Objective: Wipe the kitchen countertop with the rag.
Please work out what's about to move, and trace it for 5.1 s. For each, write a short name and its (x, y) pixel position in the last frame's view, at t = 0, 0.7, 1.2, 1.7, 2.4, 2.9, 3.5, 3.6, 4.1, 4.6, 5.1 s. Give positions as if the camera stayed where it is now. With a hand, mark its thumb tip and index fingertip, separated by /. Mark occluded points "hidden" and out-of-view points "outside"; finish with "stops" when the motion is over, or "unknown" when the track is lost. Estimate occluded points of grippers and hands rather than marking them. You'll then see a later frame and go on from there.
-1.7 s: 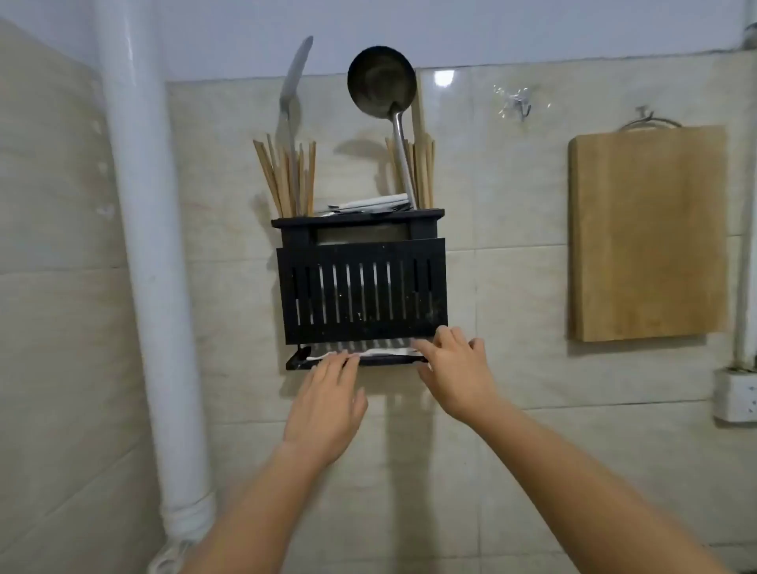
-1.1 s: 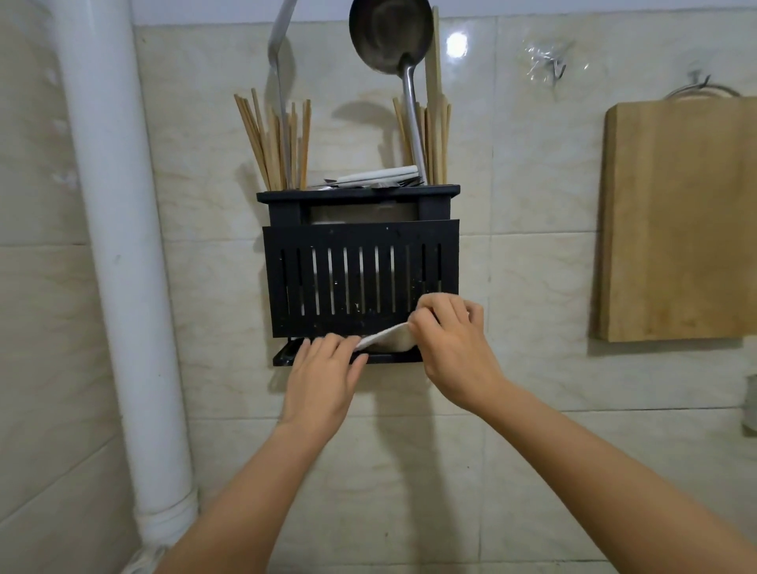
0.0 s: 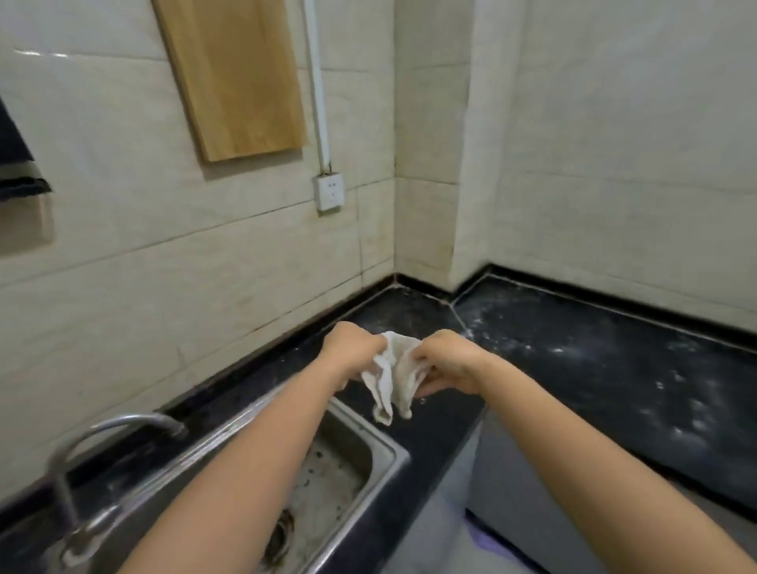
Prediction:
white rag: (395, 375) outside outside outside outside outside outside outside outside outside outside
left hand: (382, 343)/(378, 356) outside outside outside outside outside outside outside outside outside outside
right hand: (417, 361)/(405, 368) outside outside outside outside outside outside outside outside outside outside

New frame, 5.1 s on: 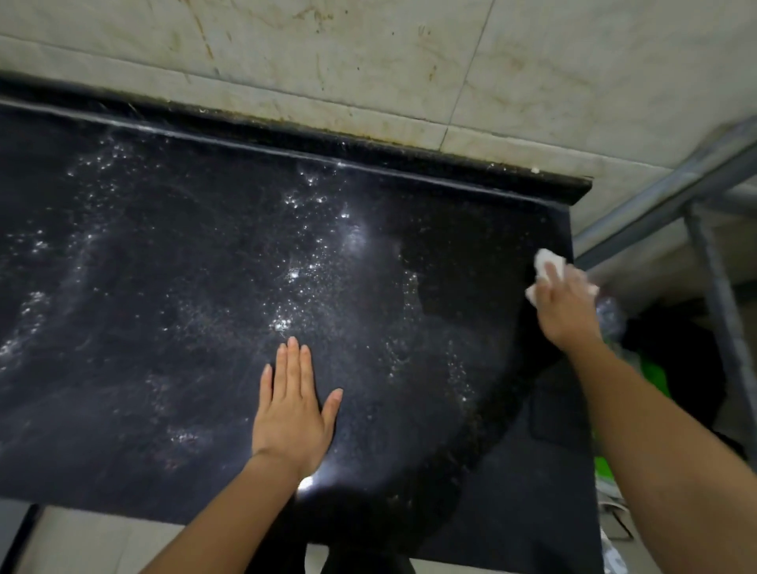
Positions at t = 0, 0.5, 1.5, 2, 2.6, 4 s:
white rag: (556, 279) (531, 311) (517, 466) (566, 519) (444, 409) (456, 263)
left hand: (336, 387)/(298, 347) (341, 383)/(299, 342) (339, 391)/(301, 347) (339, 391)/(302, 348) (339, 387)/(302, 346) (227, 359)/(171, 333)
right hand: (541, 284)/(546, 264) (514, 319)/(521, 283) (495, 464)/(522, 437) (546, 511)/(578, 493) (424, 418)/(436, 378) (440, 265)/(454, 244)

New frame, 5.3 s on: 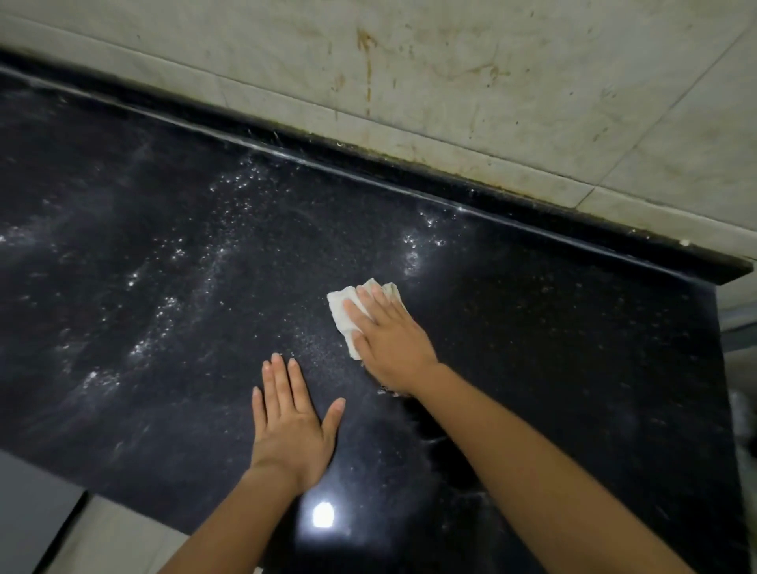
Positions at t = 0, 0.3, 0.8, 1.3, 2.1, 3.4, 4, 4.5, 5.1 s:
white rag: (363, 312) (507, 267) (474, 252) (372, 222) (495, 237) (444, 325) (349, 397) (484, 377) (461, 482)
left hand: (340, 389)/(286, 357) (313, 312)/(269, 278) (300, 274)/(271, 241) (294, 268)/(271, 240) (297, 276)/(272, 242) (244, 409)/(222, 358) (256, 402)/(229, 354) stops
right hand: (359, 328)/(348, 302) (495, 269)/(507, 251) (461, 252)/(477, 232) (368, 223)/(371, 210) (484, 239)/(500, 226) (428, 338)/(438, 309) (337, 422)/(340, 391) (463, 377)/(485, 345) (451, 491)/(474, 444)

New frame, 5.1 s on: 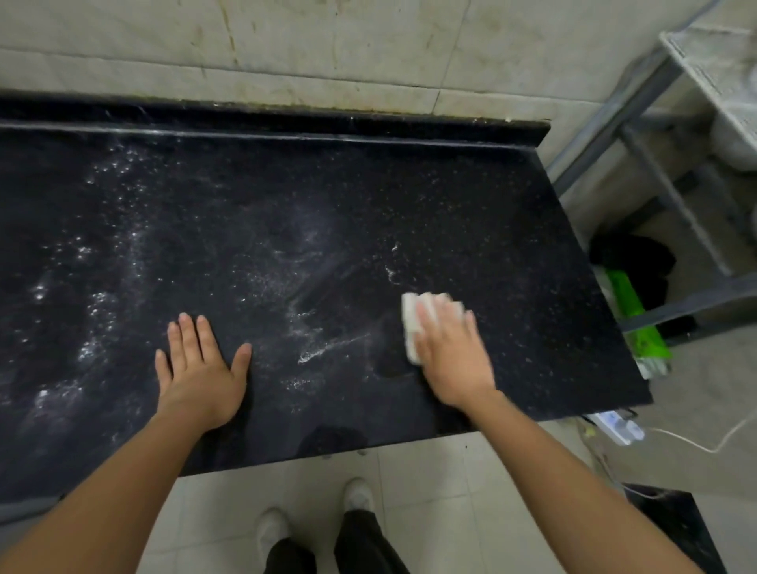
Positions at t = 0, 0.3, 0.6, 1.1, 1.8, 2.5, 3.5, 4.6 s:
white rag: (429, 324) (535, 361) (375, 401) (460, 274) (314, 277) (318, 355) (365, 314) (248, 270)
left hand: (246, 342)/(197, 316) (247, 344)/(199, 319) (248, 344)/(200, 319) (245, 343)/(197, 316) (241, 340)/(193, 314) (223, 359)/(185, 324) (88, 427)/(34, 393) (14, 385)/outside
right hand: (425, 333)/(428, 295) (522, 361)/(544, 345) (367, 409)/(369, 365) (447, 276)/(468, 257) (304, 289)/(298, 252) (311, 361)/(312, 319) (347, 318)/(374, 293) (229, 279)/(247, 250)

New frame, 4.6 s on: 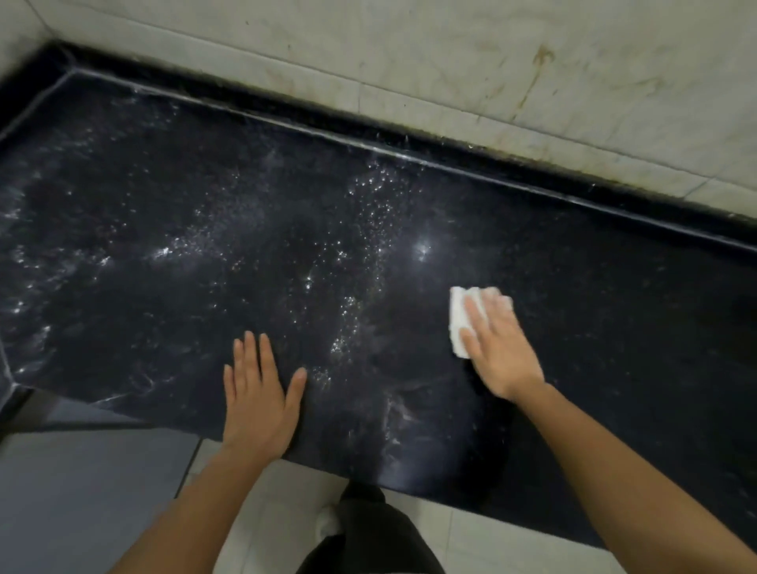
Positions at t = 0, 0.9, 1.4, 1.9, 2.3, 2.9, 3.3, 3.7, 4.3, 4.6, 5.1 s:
white rag: (477, 318) (401, 251) (406, 210) (451, 195) (328, 219) (324, 159) (410, 175) (299, 195) (308, 239) (435, 233) (434, 262)
left hand: (303, 367)/(260, 332) (270, 297)/(227, 272) (270, 295)/(228, 270) (267, 291)/(225, 267) (268, 289)/(223, 266) (242, 232)/(210, 213) (241, 231)/(209, 214) (243, 234)/(208, 211) (241, 239)/(211, 216) (242, 240)/(212, 217) (210, 331)/(191, 296)
right hand: (466, 325)/(473, 295) (389, 259)/(390, 233) (397, 217)/(406, 199) (440, 197)/(460, 183) (327, 223)/(317, 194) (313, 167)/(327, 146) (393, 177)/(417, 163) (295, 199)/(293, 176) (310, 250)/(305, 225) (417, 243)/(441, 230) (422, 267)/(444, 246)

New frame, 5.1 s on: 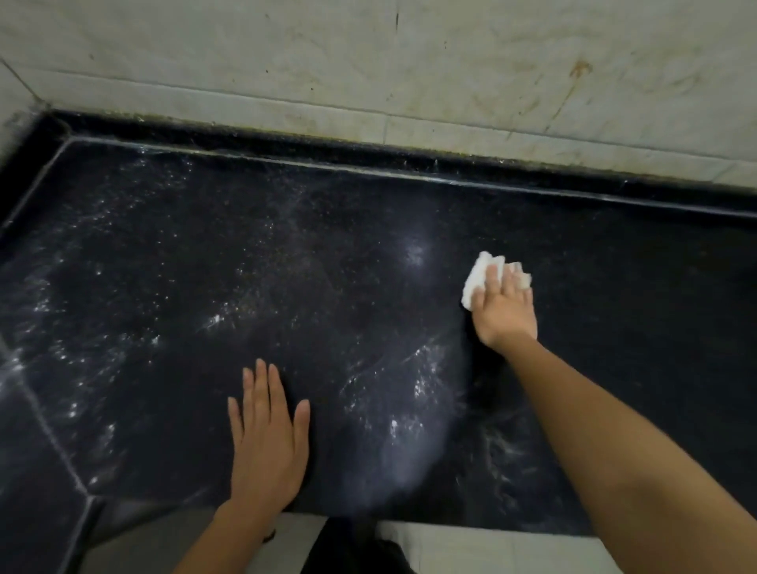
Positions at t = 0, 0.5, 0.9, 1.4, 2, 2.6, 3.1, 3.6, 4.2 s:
white rag: (493, 282) (451, 339) (424, 409) (555, 401) (462, 442) (367, 475) (535, 409) (388, 429) (275, 427)
left hand: (301, 401)/(265, 365) (308, 424)/(266, 389) (308, 423)/(267, 389) (310, 425)/(267, 390) (311, 426)/(269, 391) (312, 426)/(269, 390) (313, 428)/(269, 389) (248, 434)/(210, 388) (193, 434)/(143, 395)
right hand: (483, 289)/(498, 264) (444, 349)/(445, 310) (409, 426)/(408, 379) (542, 406)/(547, 371) (459, 455)/(463, 409) (352, 493)/(360, 452) (512, 413)/(538, 385) (387, 451)/(386, 400) (266, 448)/(274, 395)

